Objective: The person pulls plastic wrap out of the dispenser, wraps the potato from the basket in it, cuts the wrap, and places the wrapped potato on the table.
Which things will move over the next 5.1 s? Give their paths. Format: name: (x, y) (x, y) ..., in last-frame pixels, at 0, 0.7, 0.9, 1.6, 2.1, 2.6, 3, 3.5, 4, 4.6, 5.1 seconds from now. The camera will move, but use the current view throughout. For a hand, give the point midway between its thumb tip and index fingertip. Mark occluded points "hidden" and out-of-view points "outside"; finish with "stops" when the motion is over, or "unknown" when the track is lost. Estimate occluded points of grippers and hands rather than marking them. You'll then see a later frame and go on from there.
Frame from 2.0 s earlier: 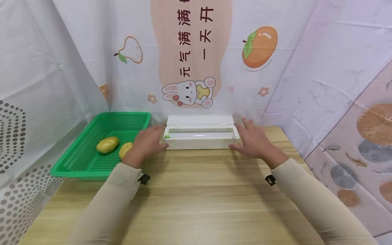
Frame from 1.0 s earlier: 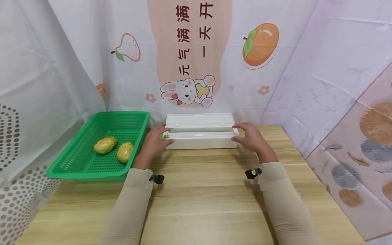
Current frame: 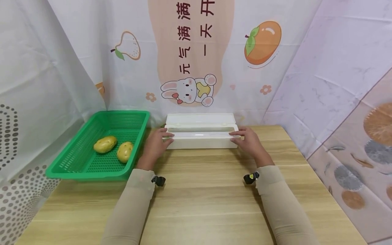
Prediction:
clear plastic wrap sheet: (202, 135) (201, 135) (202, 135) (202, 133) (202, 131) (202, 129) (202, 127) (203, 125) (203, 122) (204, 119) (204, 116)
left hand: (171, 138) (171, 138) (171, 138) (171, 129) (169, 126) (169, 122) (168, 117) (167, 113) (166, 108) (166, 100) (165, 94)
right hand: (230, 138) (231, 136) (231, 135) (233, 131) (235, 126) (237, 124) (239, 120) (240, 116) (241, 110) (243, 102) (244, 97)

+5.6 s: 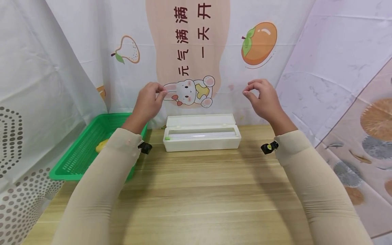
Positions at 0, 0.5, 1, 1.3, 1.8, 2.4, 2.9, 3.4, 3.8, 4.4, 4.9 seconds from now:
clear plastic wrap sheet: (204, 114) (204, 112) (204, 110) (204, 109) (206, 109) (206, 108) (207, 109) (206, 116) (208, 128) (206, 148) (207, 163)
left hand: (163, 91) (162, 87) (160, 82) (160, 80) (160, 77) (157, 78) (152, 79) (149, 96) (146, 120) (150, 160) (157, 188)
right hand: (244, 93) (248, 88) (250, 83) (252, 82) (258, 81) (262, 80) (267, 81) (273, 96) (276, 119) (270, 154) (264, 180)

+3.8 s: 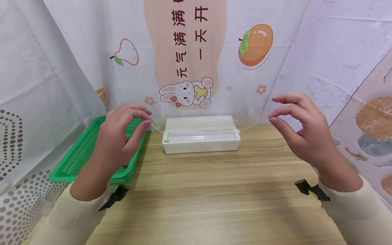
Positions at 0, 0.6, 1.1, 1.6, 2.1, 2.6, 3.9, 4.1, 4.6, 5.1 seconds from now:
clear plastic wrap sheet: (206, 128) (205, 148) (206, 163) (206, 173) (205, 176) stops
left hand: (146, 122) (150, 161) (157, 188) (164, 208) (170, 214) (171, 212) (166, 206) (167, 202) (150, 155) (131, 135)
right hand: (273, 118) (268, 153) (262, 179) (254, 198) (249, 202) (243, 201) (243, 195) stops

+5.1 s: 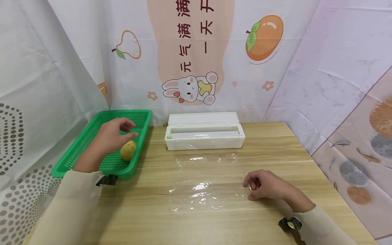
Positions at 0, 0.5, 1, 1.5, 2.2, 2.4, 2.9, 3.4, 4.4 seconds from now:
yellow potato: (128, 151) (128, 151) (128, 151) (128, 151) (128, 151) (128, 151) (128, 147) (123, 135) (132, 126)
left hand: (133, 131) (130, 127) (126, 131) (127, 140) (127, 151) (128, 152) (128, 147) (121, 130) (127, 123)

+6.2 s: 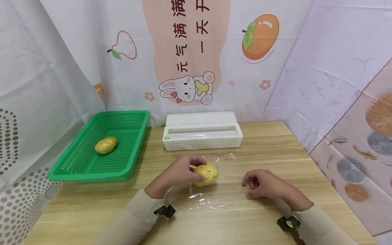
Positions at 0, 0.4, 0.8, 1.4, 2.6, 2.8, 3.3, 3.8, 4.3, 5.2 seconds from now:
yellow potato: (206, 175) (209, 179) (209, 180) stops
left hand: (206, 174) (208, 176) (209, 178) (209, 178) (173, 208) (170, 215) (167, 217) (167, 217) (167, 217) (164, 207)

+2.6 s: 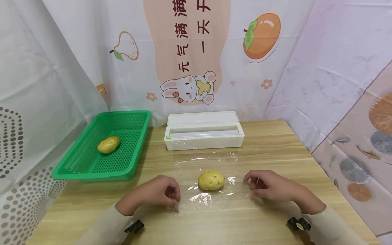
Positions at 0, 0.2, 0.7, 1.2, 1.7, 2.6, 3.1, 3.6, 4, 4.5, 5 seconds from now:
clear plastic wrap sheet: (208, 175) (208, 175) (208, 175) (208, 175) (208, 175) (208, 171) (208, 170) (207, 168) stops
left hand: (175, 207) (172, 214) (169, 217) (169, 216) (169, 216) (166, 206) (167, 200) (167, 190) (166, 184) (170, 180) (174, 182)
right hand: (248, 192) (251, 198) (257, 202) (254, 206) (252, 202) (252, 197) (253, 194) (251, 189) (249, 183) (244, 179) (239, 178)

